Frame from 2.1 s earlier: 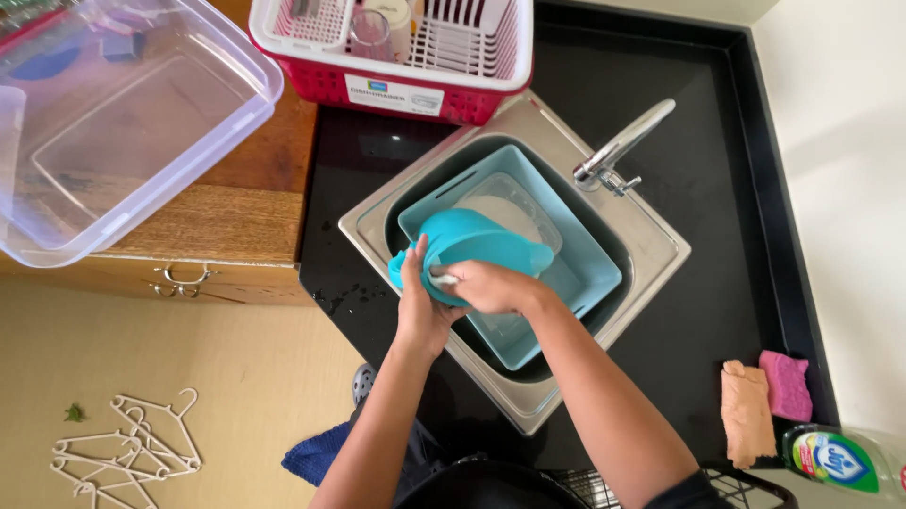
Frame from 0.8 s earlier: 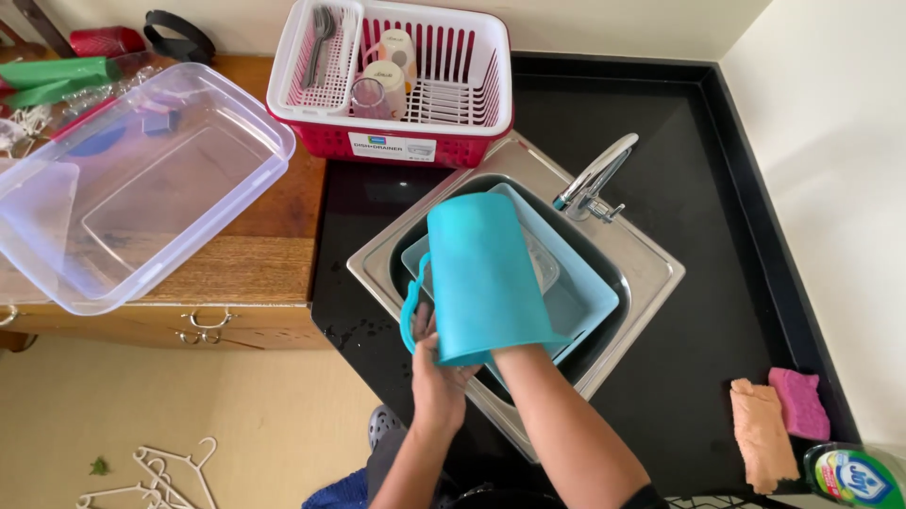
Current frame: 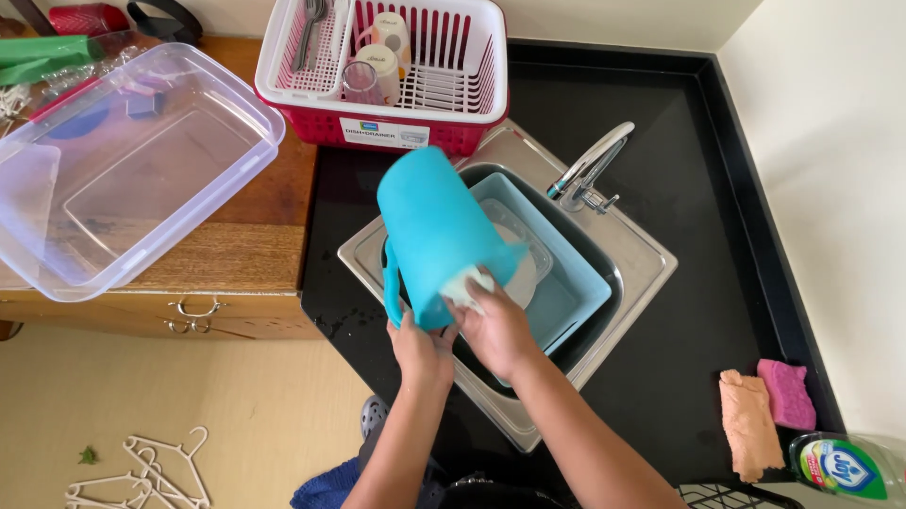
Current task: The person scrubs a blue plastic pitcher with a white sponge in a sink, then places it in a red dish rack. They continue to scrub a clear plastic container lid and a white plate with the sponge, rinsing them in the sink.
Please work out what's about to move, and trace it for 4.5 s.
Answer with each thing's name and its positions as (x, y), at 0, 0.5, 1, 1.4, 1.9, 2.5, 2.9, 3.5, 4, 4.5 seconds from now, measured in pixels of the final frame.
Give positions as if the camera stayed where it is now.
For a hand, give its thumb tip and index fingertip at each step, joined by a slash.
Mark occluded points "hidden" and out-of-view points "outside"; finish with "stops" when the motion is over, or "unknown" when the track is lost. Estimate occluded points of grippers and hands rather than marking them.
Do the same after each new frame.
blue plastic pitcher: (442, 233) (438, 224) (464, 243) (418, 226) (447, 220) (435, 221) (450, 250) (466, 238) (451, 257) (463, 316)
white sponge cloth: (466, 288) (422, 255) (443, 233) (434, 283) (484, 279) (544, 274) (471, 191) (439, 277) (441, 284) (500, 221)
left hand: (410, 310)/(402, 295) (429, 284)/(423, 276) (450, 297)/(468, 286) (427, 280)/(448, 271) (441, 299)/(425, 280) (393, 303)/(352, 261) (408, 317)/(381, 269) (406, 317)/(388, 268) (387, 333)/(370, 283) (403, 337)/(374, 300)
right hand: (472, 282)/(467, 264) (427, 278)/(424, 271) (442, 225)/(452, 214) (445, 298)/(429, 268) (437, 233)/(435, 231) (562, 299)/(539, 269) (452, 258)/(446, 213) (448, 316)/(439, 288) (446, 320)/(450, 289) (480, 216)/(486, 214)

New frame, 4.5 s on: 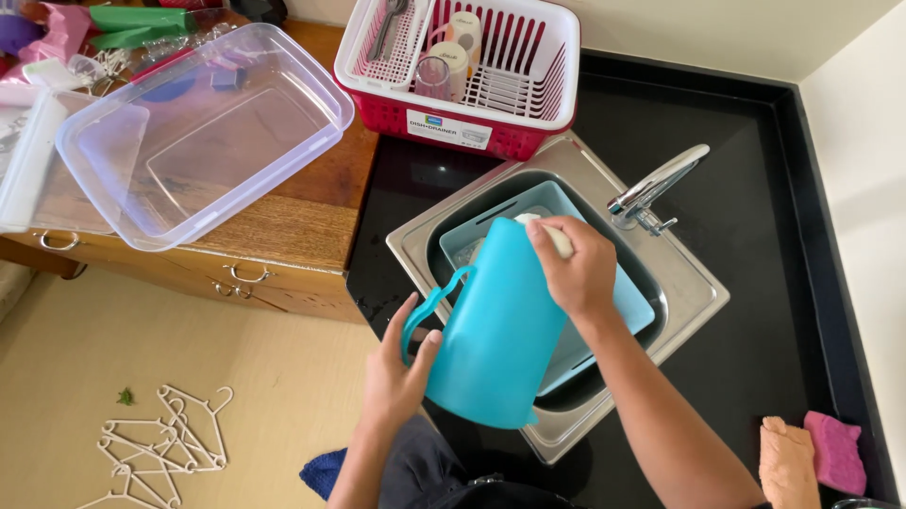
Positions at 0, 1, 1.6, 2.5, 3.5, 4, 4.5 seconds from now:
blue plastic pitcher: (498, 322) (465, 271) (466, 100) (521, 30) (537, 53) (518, 83) (505, 68)
white sponge cloth: (548, 235) (538, 257) (546, 220) outside (593, 62) (564, 103) (529, 110)
left hand: (437, 335)/(414, 296) (373, 286)/(386, 301) (378, 93)/(374, 84) (463, 39)/(473, 5) (477, 28)/(478, 47) (469, 88)/(480, 60) (462, 94)/(455, 73)
right hand: (529, 227)/(535, 226) (537, 293)/(528, 264) (522, 235)/(547, 203) outside (593, 52)/(602, 49) (564, 108)/(565, 100) (536, 113)/(535, 110)

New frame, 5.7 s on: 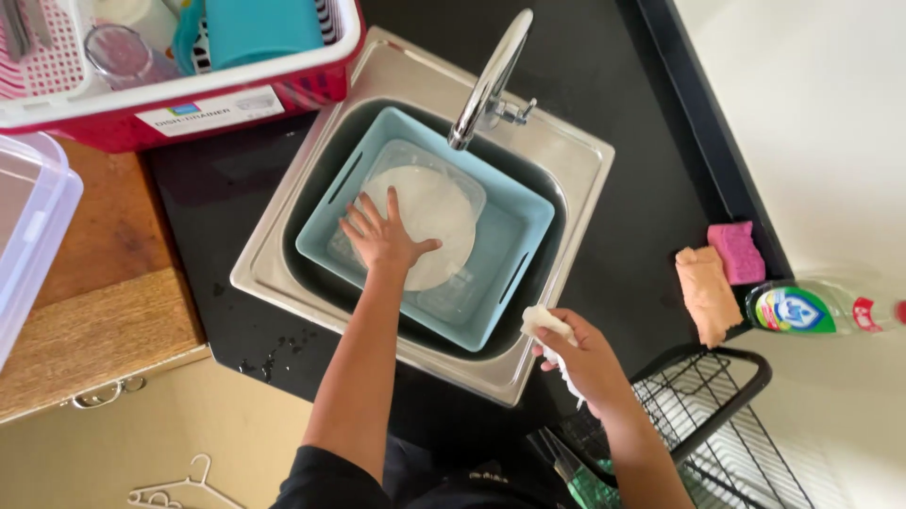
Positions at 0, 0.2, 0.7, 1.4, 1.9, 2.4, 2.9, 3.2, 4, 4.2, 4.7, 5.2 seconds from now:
white sponge cloth: (546, 331) (534, 327) (534, 329) (483, 254) (451, 268) (494, 241) (491, 252) (490, 263) (563, 250) (534, 288) (456, 256) (461, 252)
clear plastic container: (418, 212) (418, 212) (445, 232) (429, 238) (407, 237) (430, 229) (428, 239) (432, 236) (483, 230) (440, 250) (416, 274) (403, 300)
left hand: (440, 249)/(386, 185) (437, 229)/(375, 186) (423, 228)/(396, 217) (416, 247)/(396, 234) (378, 256)/(352, 238) (394, 225)/(363, 210) (415, 244)/(373, 214) (429, 240)/(385, 231) (407, 265)/(388, 247) (395, 263)/(368, 247) (383, 285)/(388, 248) (356, 310)/(360, 267)
right hand: (543, 333)/(533, 324) (528, 326)/(519, 318) (527, 329)/(518, 323) (479, 261)/(480, 248) (449, 276)/(454, 263) (489, 241)/(493, 228) (466, 261)/(478, 247) (466, 272)/(479, 261) (558, 225)/(545, 226) (526, 270)/(513, 272) (469, 280)/(467, 254) (476, 276)/(466, 262)

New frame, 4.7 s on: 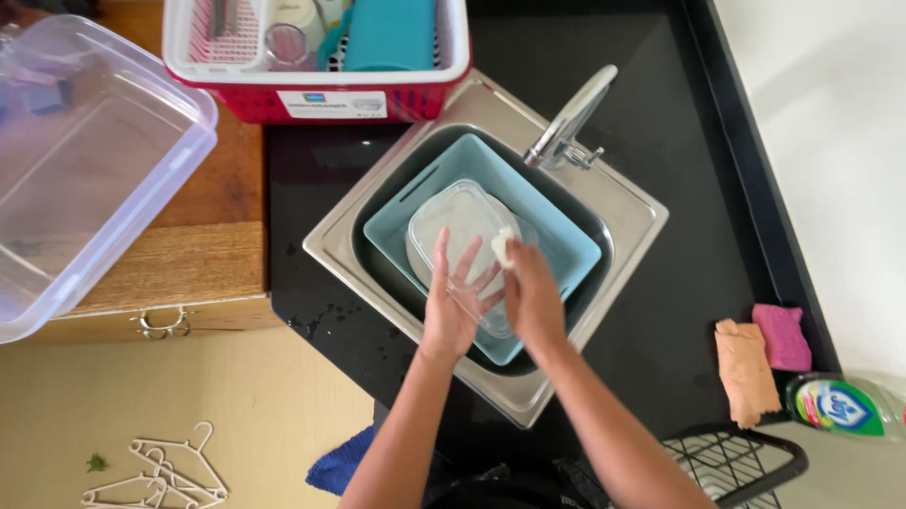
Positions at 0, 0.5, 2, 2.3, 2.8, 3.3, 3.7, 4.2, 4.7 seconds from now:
white sponge cloth: (504, 246) (510, 243) (413, 290) (404, 252) (428, 255) (444, 257) (459, 259) (471, 262) (476, 273)
clear plastic container: (467, 252) (453, 270) (445, 283) (465, 278) (448, 293) (461, 337) (447, 323) (444, 325) (429, 330)
left hand: (438, 253)/(446, 229) (411, 268)/(419, 240) (376, 272)/(404, 245) (394, 264)/(434, 246) (399, 260)/(408, 241) (447, 288)/(448, 269) (405, 277)/(423, 264) (408, 280)/(420, 263) (386, 283)/(405, 270)
right hand: (512, 270)/(514, 246) (518, 267)/(513, 252) (432, 309)/(416, 291) (427, 293)/(410, 262) (455, 277)/(435, 255) (431, 249)/(450, 256) (433, 264)/(449, 211) (479, 233)/(487, 212) (478, 242)/(475, 248)

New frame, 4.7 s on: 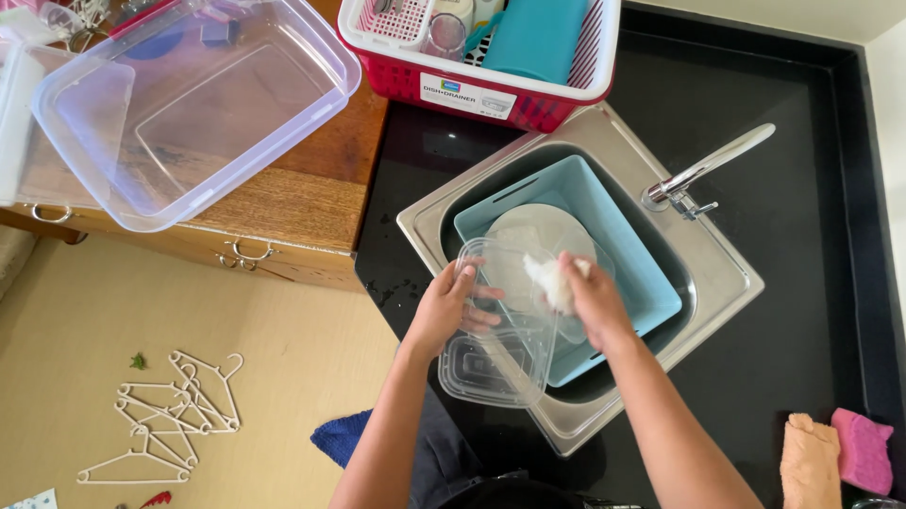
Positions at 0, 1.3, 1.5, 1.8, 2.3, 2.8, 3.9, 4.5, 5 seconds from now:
white sponge cloth: (553, 281) (488, 277) (476, 281) (514, 269) (496, 244) (578, 269) (506, 253) (485, 271) (472, 262)
clear plastic container: (498, 322) (506, 302) (508, 292) (514, 307) (523, 298) (499, 295) (543, 295) (522, 284) (511, 300)
left hand: (470, 267)/(488, 260) (435, 255)/(474, 244) (441, 248)/(479, 243) (459, 259)/(481, 250) (456, 246)/(490, 255) (435, 244)/(461, 240) (489, 259)/(514, 241) (457, 252)/(482, 226) (454, 260)/(485, 252)
right hand: (566, 252)/(557, 257) (492, 305)/(488, 287) (486, 307)/(482, 276) (527, 275)/(532, 263) (490, 273)/(489, 258) (615, 269)/(608, 250) (517, 281)/(515, 249) (507, 304)/(490, 264) (492, 311)/(470, 272)

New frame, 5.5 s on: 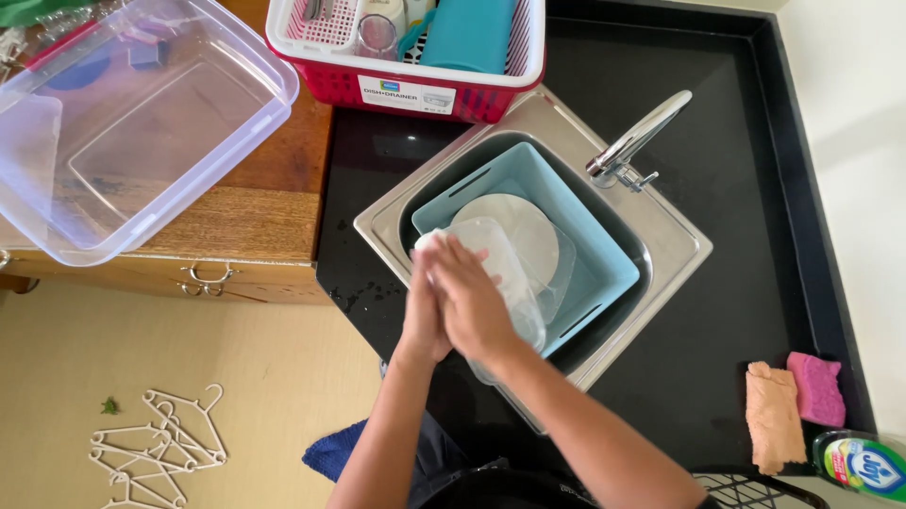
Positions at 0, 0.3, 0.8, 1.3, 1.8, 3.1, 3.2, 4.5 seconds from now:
white sponge cloth: (430, 243) (428, 320) (442, 302) (451, 290) (467, 219) (509, 275) (488, 231) (440, 279)
clear plastic container: (488, 294) (452, 276) (474, 273) (463, 266) (485, 293) (455, 278) (477, 280) (463, 273)
left hand: (426, 252)/(467, 239) (380, 244)/(413, 222) (407, 252)/(431, 223) (396, 262)/(420, 227) (463, 273)/(451, 238) (421, 263)/(407, 223) (437, 259)/(436, 222) (416, 254)/(429, 232)
right hand: (450, 276)/(433, 241) (454, 345)/(430, 323) (442, 308)/(443, 285) (442, 294)/(448, 274) (454, 218)/(464, 202) (495, 274)/(498, 247) (492, 228)/(492, 210) (454, 285)/(447, 269)

